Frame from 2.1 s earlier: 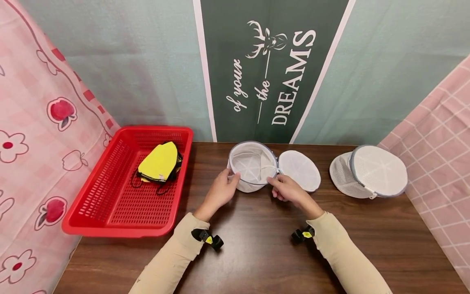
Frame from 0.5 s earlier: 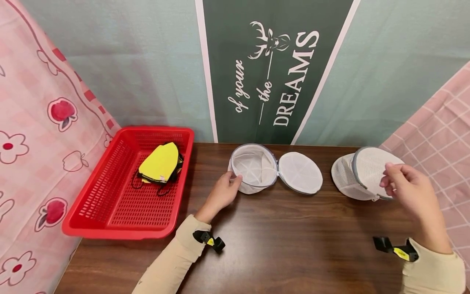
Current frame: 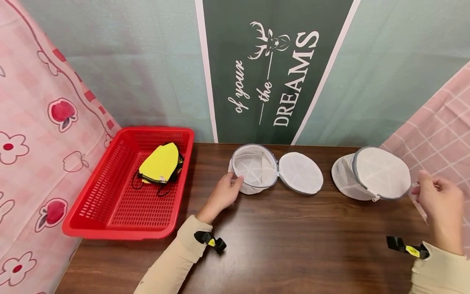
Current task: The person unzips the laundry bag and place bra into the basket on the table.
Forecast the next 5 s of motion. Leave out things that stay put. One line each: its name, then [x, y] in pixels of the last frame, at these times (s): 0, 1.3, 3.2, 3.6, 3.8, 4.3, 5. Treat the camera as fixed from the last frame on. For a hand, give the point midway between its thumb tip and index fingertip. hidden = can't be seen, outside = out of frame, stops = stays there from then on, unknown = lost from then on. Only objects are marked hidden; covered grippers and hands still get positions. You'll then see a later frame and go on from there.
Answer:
round white mesh laundry bag with gray zipper: [374, 174] hidden hidden hidden [353, 212] [337, 217] [304, 218]
left hand: [244, 177] [244, 177] [245, 177] [243, 187] [246, 192] [258, 205] [268, 218]

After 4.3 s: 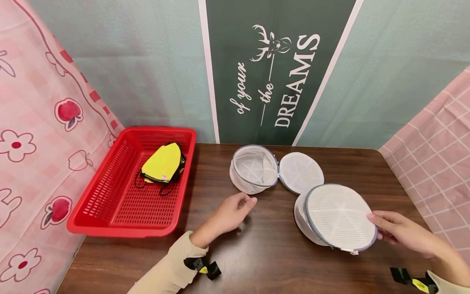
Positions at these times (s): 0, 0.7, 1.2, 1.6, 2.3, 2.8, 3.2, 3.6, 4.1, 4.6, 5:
round white mesh laundry bag with gray zipper: [337, 217] [304, 217] [290, 217] [285, 217] [274, 215] stops
left hand: [259, 205] [269, 218] [265, 220] [263, 220] [261, 211] [257, 228] [266, 236] [268, 236] [270, 235] [272, 236] [274, 239]
right hand: [381, 226] [345, 227] [329, 226] [322, 227] [309, 225] [308, 225] [308, 224] [310, 222] [317, 243] [305, 260] [302, 260]

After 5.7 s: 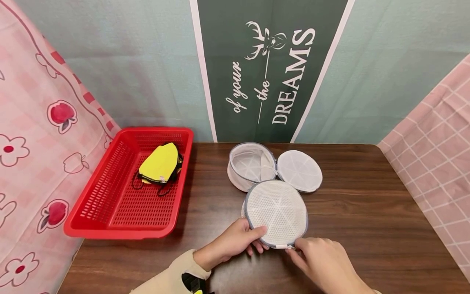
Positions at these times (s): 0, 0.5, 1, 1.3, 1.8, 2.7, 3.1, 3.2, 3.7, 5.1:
left hand: [274, 238] [275, 242] [275, 247] [274, 247] [275, 246] [271, 245] [269, 245] [269, 245] [268, 245] [265, 246]
right hand: [301, 259] [301, 259] [298, 261] [298, 263] [299, 261] [309, 257] [317, 250] [319, 249] [324, 238] [324, 228]

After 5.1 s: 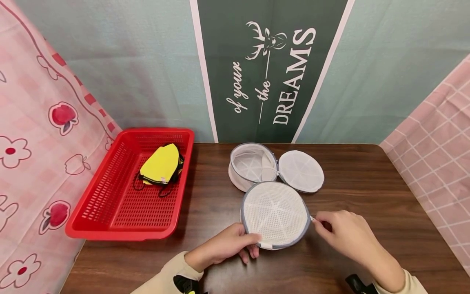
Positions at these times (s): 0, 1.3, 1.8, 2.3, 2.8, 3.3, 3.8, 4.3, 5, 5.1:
left hand: [267, 248] [245, 216] [242, 212] [247, 228] [254, 246] [263, 250] [274, 255] stops
right hand: [326, 229] [312, 260] [304, 268] [302, 265] [301, 265] [301, 265] [300, 265] [299, 264] stops

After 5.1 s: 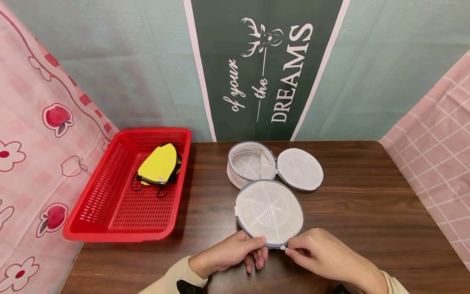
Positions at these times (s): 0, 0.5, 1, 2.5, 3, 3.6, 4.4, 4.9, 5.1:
left hand: [271, 255] [271, 256] [270, 256] [265, 256] [263, 257] [262, 256] [261, 251] stops
right hand: [300, 260] [308, 256] [315, 252] [324, 234] [322, 228] [322, 221] [326, 232] [327, 238] [327, 240]

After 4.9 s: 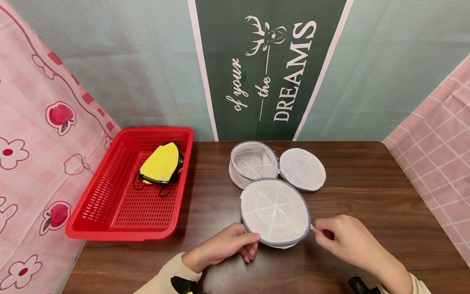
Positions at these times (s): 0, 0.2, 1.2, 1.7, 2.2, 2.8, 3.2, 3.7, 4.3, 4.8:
right hand: [331, 238] [331, 240] [320, 254] [309, 259] [301, 263] [294, 266] [293, 266] [293, 264] [297, 260] [302, 258]

